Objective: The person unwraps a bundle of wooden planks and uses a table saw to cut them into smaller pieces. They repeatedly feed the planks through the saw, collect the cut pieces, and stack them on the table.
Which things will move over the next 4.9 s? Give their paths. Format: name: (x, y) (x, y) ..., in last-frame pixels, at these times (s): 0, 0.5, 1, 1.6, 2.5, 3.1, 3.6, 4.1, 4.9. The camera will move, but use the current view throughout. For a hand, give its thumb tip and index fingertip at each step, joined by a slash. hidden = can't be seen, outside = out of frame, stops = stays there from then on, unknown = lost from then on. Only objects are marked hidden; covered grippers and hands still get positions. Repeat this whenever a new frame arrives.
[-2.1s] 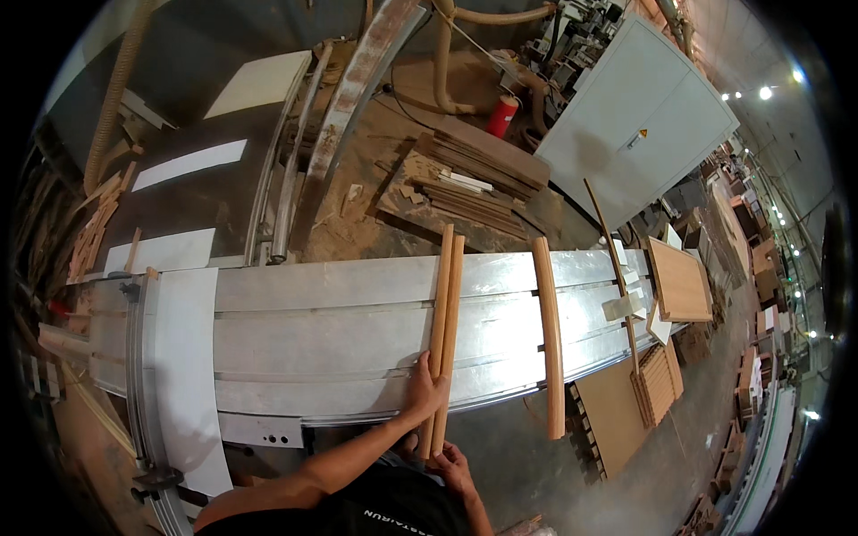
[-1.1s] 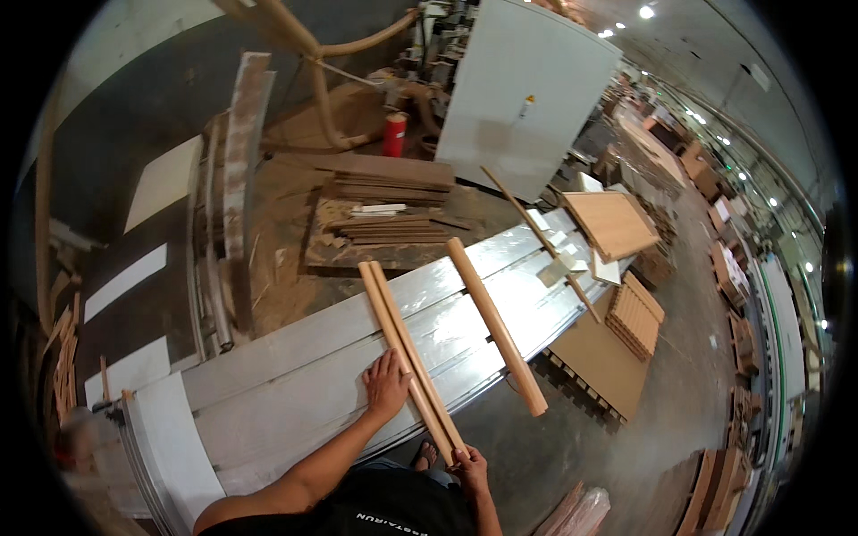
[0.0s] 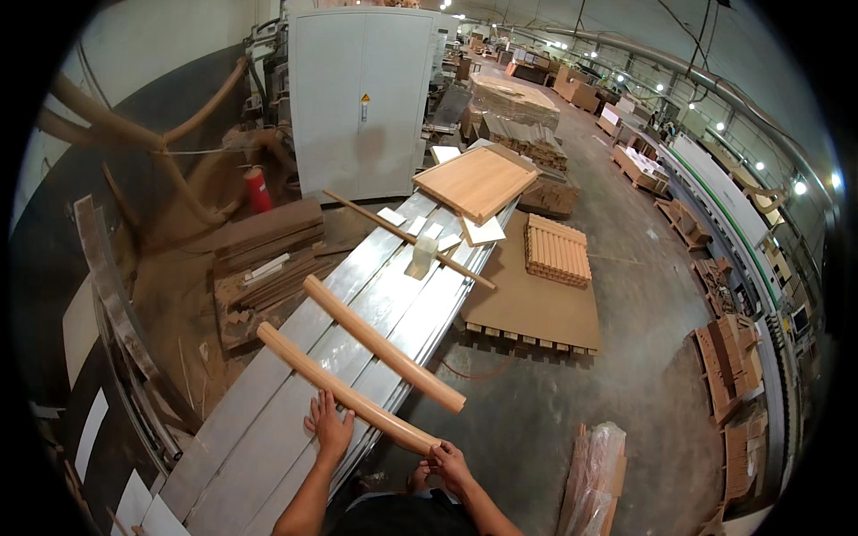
bunch of short wooden strips: (345, 393) (360, 375) (367, 358) (378, 334) (378, 323) (377, 328) (382, 336) hidden hidden
stack of short wooden strips: (382, 347) (382, 347) (382, 347) (389, 320) (387, 310) (387, 313) (387, 313) hidden hidden
left hand: (353, 415)/(327, 391) (365, 397)/(336, 377) (382, 379)/(354, 359) (398, 354)/(372, 334) (391, 345)/(363, 327) (383, 349)/(358, 331) (413, 480)/(418, 483) outside (511, 475)/(507, 468)
right hand: (433, 445)/(429, 444) (445, 431)/(446, 419) (465, 410)/(461, 404) (495, 360)/(483, 364) (474, 344)/(462, 348) (482, 350)/(467, 368) (452, 405)/(444, 394) (399, 467)/(393, 463) (389, 534)/(392, 535)

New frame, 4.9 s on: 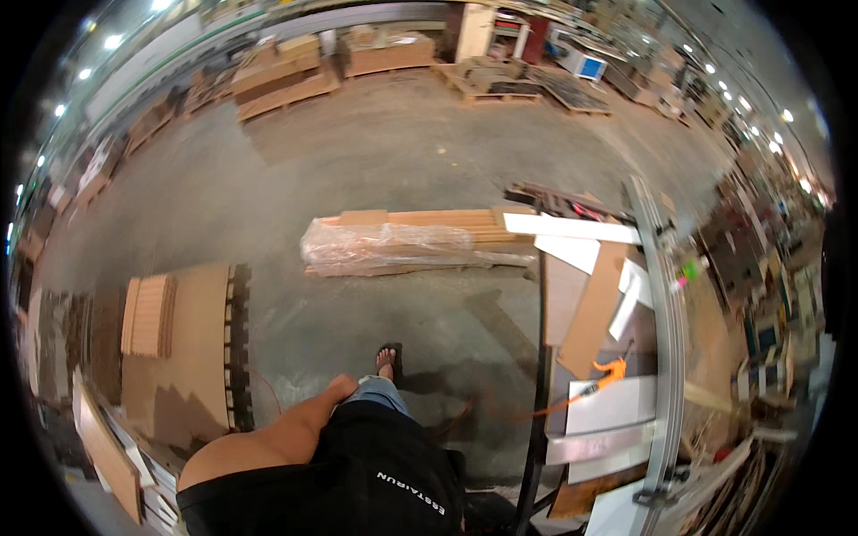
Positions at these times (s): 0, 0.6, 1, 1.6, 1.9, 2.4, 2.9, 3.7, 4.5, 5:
long thin wooden strip: hidden hidden hidden hidden hidden hidden (391, 245) (415, 234) (413, 210) (424, 243)
left hand: (357, 386)/(351, 387) (340, 314)/(340, 321) (331, 312)/(334, 317) (334, 240)/(332, 245) (351, 228)/(348, 226) (343, 249)/(342, 245) (333, 254)/(334, 250) (329, 252)/(329, 247) (334, 253)/(332, 248) (282, 245)/(283, 256)
right hand: (452, 484)/(454, 476) (450, 389)/(452, 388) (430, 356)/(434, 359) (406, 317)/(406, 327) (407, 324)/(415, 327) (387, 234)/(391, 233) (373, 254)/(377, 245) (381, 241)/(385, 237) (379, 219)/(386, 216) (346, 241)/(350, 239)

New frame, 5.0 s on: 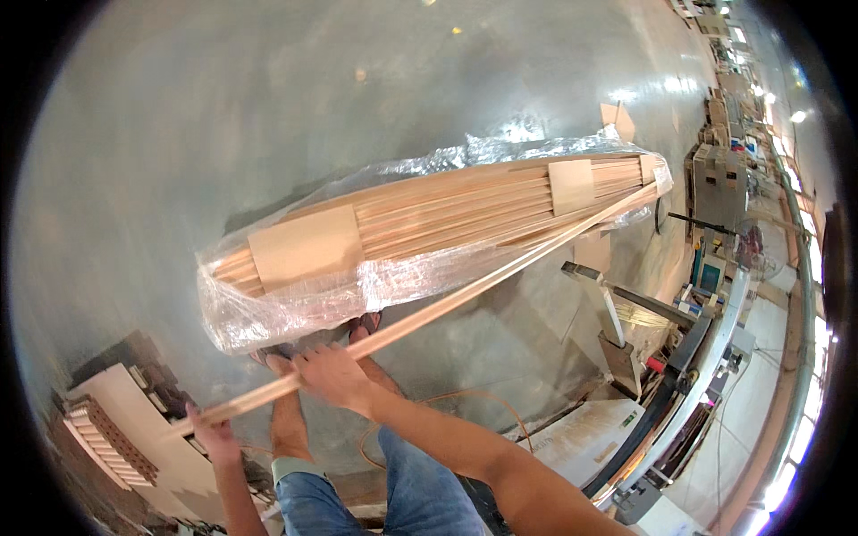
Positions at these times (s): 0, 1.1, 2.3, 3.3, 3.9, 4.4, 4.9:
long thin wooden strip: (449, 303) (643, 417) outside outside (598, 516) (593, 498) (590, 496)
left hand: (188, 407)/(196, 398) (115, 461)/(98, 431) outside (615, 500)/(627, 493) (646, 457)/(651, 443) (594, 491)/(602, 484) (613, 462)/(616, 457)
right hand: (308, 386)/(306, 363) (388, 531)/(392, 522) outside outside outside (563, 527)/(563, 527) (566, 522)/(568, 522)

